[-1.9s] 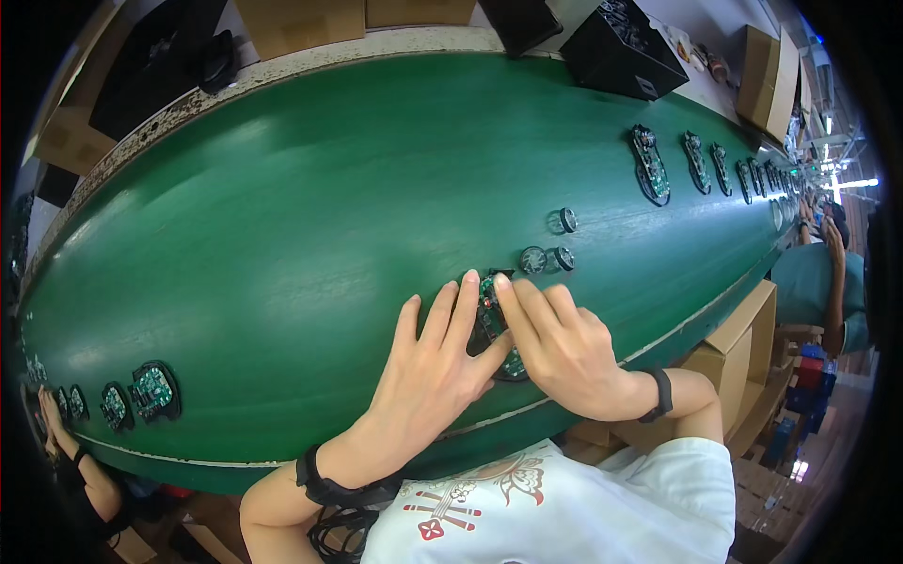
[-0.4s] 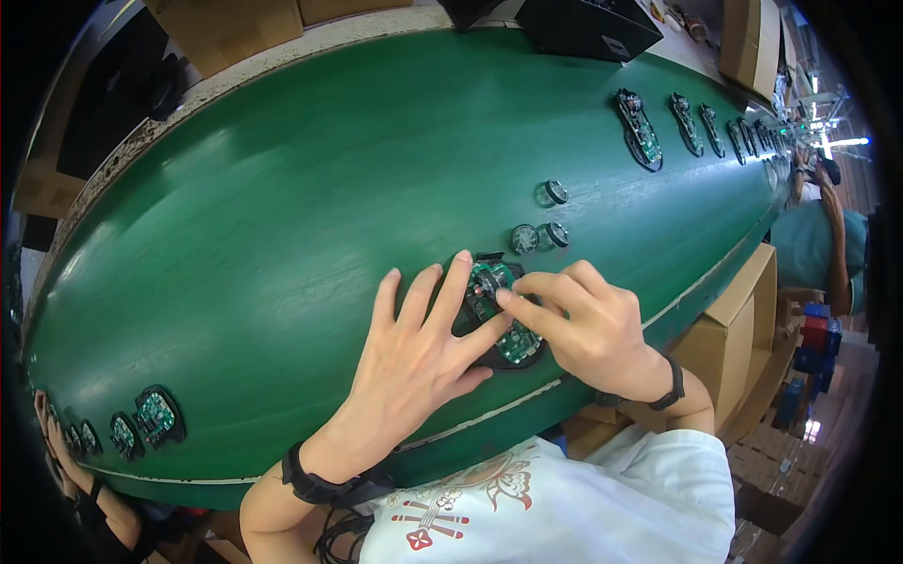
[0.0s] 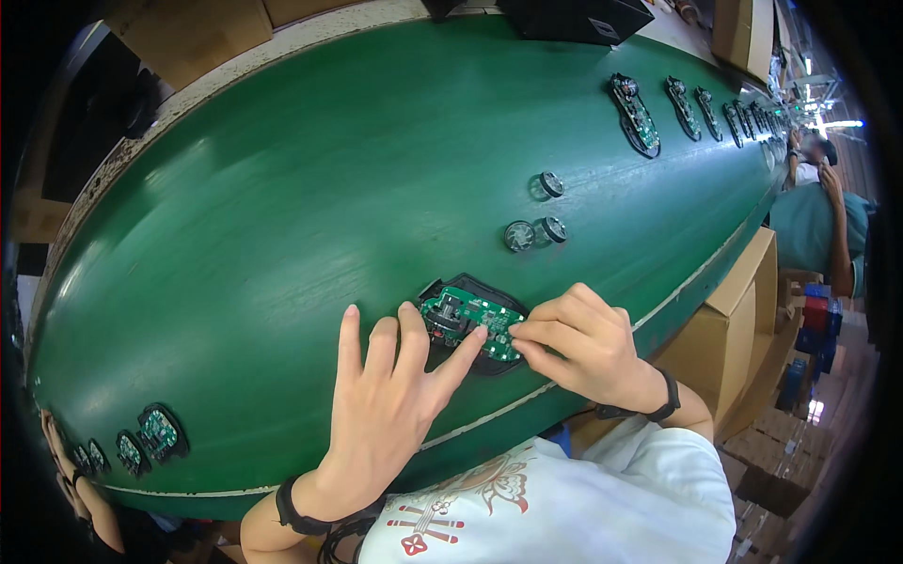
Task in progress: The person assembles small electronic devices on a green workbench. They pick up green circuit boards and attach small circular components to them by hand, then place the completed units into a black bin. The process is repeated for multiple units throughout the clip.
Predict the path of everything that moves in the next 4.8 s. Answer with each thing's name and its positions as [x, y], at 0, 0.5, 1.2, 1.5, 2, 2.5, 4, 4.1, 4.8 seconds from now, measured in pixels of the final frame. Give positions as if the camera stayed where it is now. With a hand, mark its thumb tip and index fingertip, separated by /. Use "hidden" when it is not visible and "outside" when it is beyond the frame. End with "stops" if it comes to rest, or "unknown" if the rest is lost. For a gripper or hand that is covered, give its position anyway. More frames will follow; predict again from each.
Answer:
green circuit board on black mouse base: [473, 323] [475, 321] [481, 319] [477, 314] [504, 136] [498, 121] stops
green circuit board on black mouse base: [162, 431] [162, 431] [162, 431] [162, 431] [162, 431] [202, 400] [381, 351] [380, 351] [381, 339]
black scroll wheel: [443, 320] [448, 318] [452, 317] [450, 312] [497, 98] [490, 83] stops
black scroll wheel: [550, 185] [550, 185] [550, 185] [550, 185] [549, 187] [548, 190] [376, 316] [374, 315] [371, 306]
left hand: [427, 370]/[474, 328] [437, 370]/[482, 325] [441, 367]/[488, 324] [362, 381]/[373, 301] [218, 396]/[174, 350] [246, 414]/[183, 365] [378, 394]/[393, 347] [378, 394]/[393, 347] [378, 388]/[398, 336]
right hand: [524, 340]/[522, 329] [511, 342]/[515, 335] [544, 342]/[533, 323] [533, 361]/[507, 340] [511, 204]/[513, 154] [531, 214]/[549, 178] [387, 336]/[361, 292] [388, 336]/[361, 292] [394, 324]/[364, 284]

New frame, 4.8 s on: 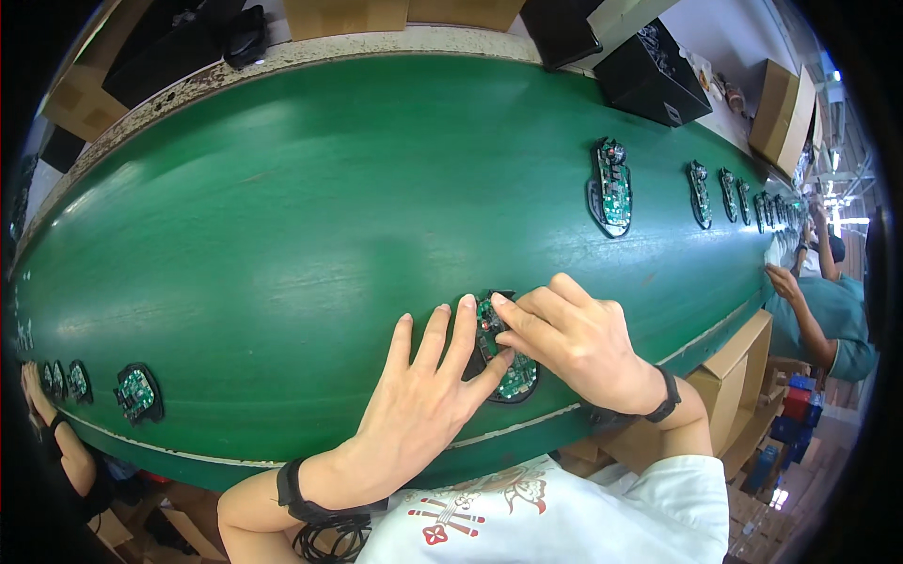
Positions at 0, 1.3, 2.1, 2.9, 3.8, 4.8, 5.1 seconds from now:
green circuit board on black mouse base: [505, 350] [496, 333] [503, 326] [487, 269] [549, 165] stops
green circuit board on black mouse base: [137, 392] [137, 392] [137, 392] [137, 392] [202, 329] [467, 335] [480, 344]
black scroll wheel: [498, 319] [476, 324] [484, 319] [468, 243] [545, 129] stops
black scroll wheel: [555, 285] [555, 285] [555, 285] [555, 285] [555, 285] [530, 291] [488, 318]
left hand: [464, 392]/[503, 349] [438, 370]/[495, 338] [447, 371]/[506, 338] [357, 362]/[388, 300] [315, 404]/[281, 323] [430, 409]/[479, 358] [439, 405]/[490, 356]
right hand: [510, 338]/[499, 299] [533, 366]/[534, 351] [524, 368]/[525, 355] [503, 339]/[504, 302] [590, 274]/[598, 231] [526, 316]/[527, 276] [483, 341]/[486, 297]

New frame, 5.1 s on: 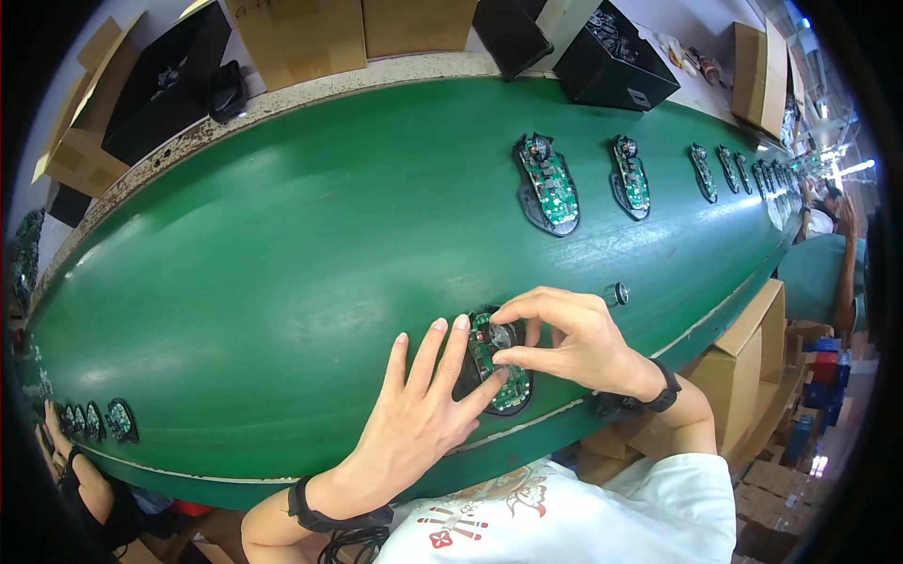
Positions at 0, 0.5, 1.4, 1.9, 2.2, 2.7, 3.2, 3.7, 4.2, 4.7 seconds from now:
green circuit board on black mouse base: [498, 362] [494, 358] [501, 348] [487, 345] [485, 341] [482, 340] [488, 339] [495, 338] [499, 319] [485, 188]
black scroll wheel: [502, 337] [496, 332] [499, 319] [465, 339] [460, 343] [460, 340] [461, 338] [471, 334] [474, 310] [467, 160]
left hand: [464, 422]/[508, 370] [466, 413]/[501, 362] [470, 394]/[507, 350] [447, 384]/[486, 351] [439, 383]/[486, 349] [440, 379]/[489, 348] [436, 380]/[488, 353] [450, 381]/[497, 351] [412, 374]/[433, 301] [392, 368]/[397, 304]
right hand: [500, 359]/[498, 318] [505, 348]/[498, 313] [531, 351]/[510, 317] [529, 353]/[523, 335] [513, 376]/[515, 363] [508, 371]/[510, 362] [514, 375]/[517, 360] [521, 374]/[523, 362] [532, 373]/[525, 334] [512, 237]/[522, 198]

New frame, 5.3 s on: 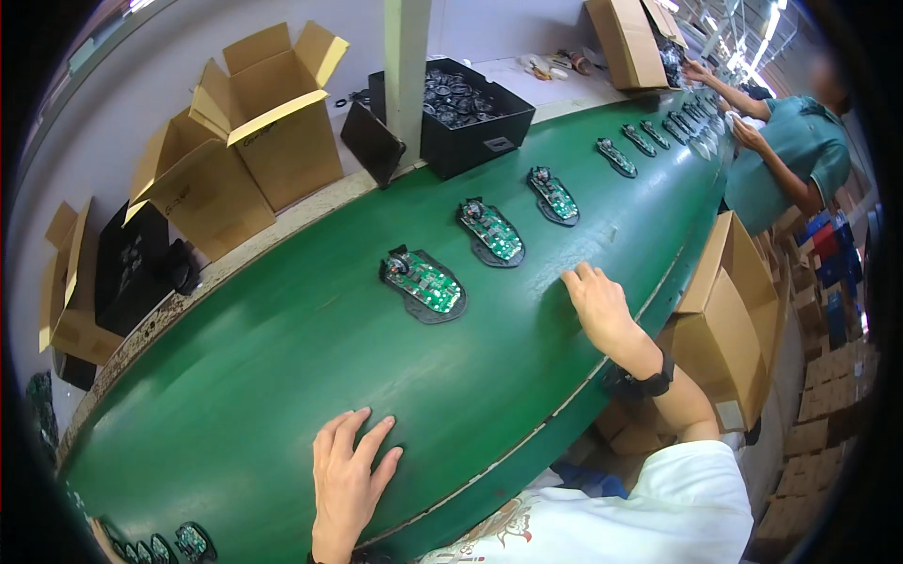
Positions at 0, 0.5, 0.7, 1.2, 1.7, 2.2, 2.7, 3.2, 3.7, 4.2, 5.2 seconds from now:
black scroll wheel: [488, 361] [394, 416] [384, 432] [371, 442] [371, 450] [370, 450] [364, 439] [362, 445] [360, 448] [354, 444] [350, 437]
left hand: [390, 454]/[384, 424] [372, 439]/[373, 419] [378, 444]/[371, 423] [365, 442]/[364, 426] [382, 459]/[368, 429] [376, 458]/[363, 430] [366, 450]/[348, 427] [363, 453]/[350, 432] [360, 452]/[349, 436] [358, 452]/[345, 434] [349, 446]/[337, 430]
right hand: [578, 301]/[560, 277] [406, 425]/[383, 400] [395, 445]/[367, 418] [390, 445]/[352, 429] [389, 448]/[351, 438] [386, 451]/[348, 438] [373, 457]/[358, 433] [366, 463]/[355, 436] [360, 466]/[377, 447] [356, 464]/[354, 439] [356, 458]/[352, 426]

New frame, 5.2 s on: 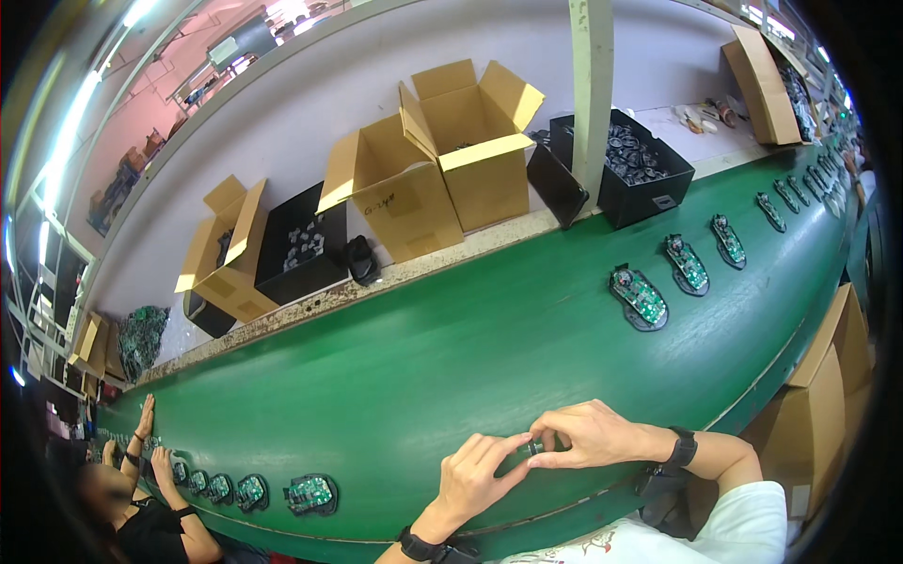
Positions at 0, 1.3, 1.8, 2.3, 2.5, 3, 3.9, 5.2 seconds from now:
green circuit board on black mouse base: [310, 493] [310, 493] [310, 493] [310, 493] [310, 493] [310, 493] [310, 493] [434, 434]
black scroll wheel: [535, 446] [526, 442] [522, 446] [524, 450] [525, 452] [521, 443] [522, 443] [558, 405]
left hand: [524, 456]/[523, 437] [519, 454]/[517, 434] [521, 460]/[515, 441] [518, 457]/[516, 436] [516, 457]/[518, 436] [515, 456]/[514, 434] [512, 455]/[512, 432] [530, 505]/[541, 454]
right hand: [532, 466]/[535, 437] [524, 458]/[529, 440] [522, 459]/[529, 446] [520, 455]/[536, 448] [518, 457]/[535, 449] [514, 455]/[534, 448] [516, 455]/[530, 442] [556, 419]/[546, 397]

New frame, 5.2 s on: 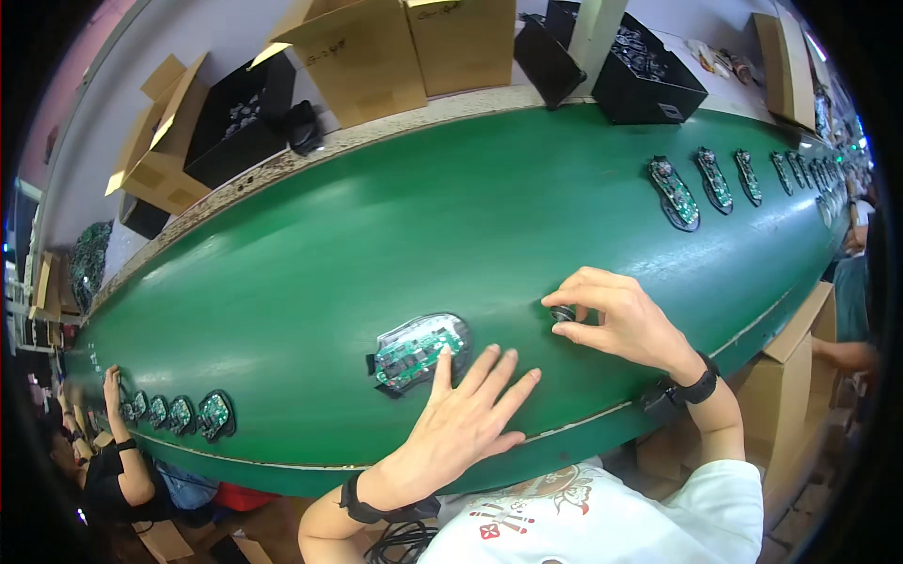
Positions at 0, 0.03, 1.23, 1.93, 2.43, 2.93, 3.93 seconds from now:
green circuit board on black mouse base: [419, 352] [430, 350] [528, 330] [507, 320] [526, 306] [539, 300] [541, 312]
black scroll wheel: [563, 313] [566, 311] [537, 330] [537, 324] [540, 320] [539, 313] [518, 350]
left hand: [519, 435]/[537, 374] [522, 436]/[543, 378] [500, 399]/[533, 358] [517, 390]/[549, 348] [522, 381]/[547, 347] [528, 379]/[550, 342] [498, 390]/[544, 353]
right hand: [560, 330]/[550, 301] [563, 329]/[553, 299] [538, 348]/[535, 312] [547, 337]/[535, 304] [563, 335]/[543, 307] [575, 346]/[549, 312] [582, 367]/[581, 355]

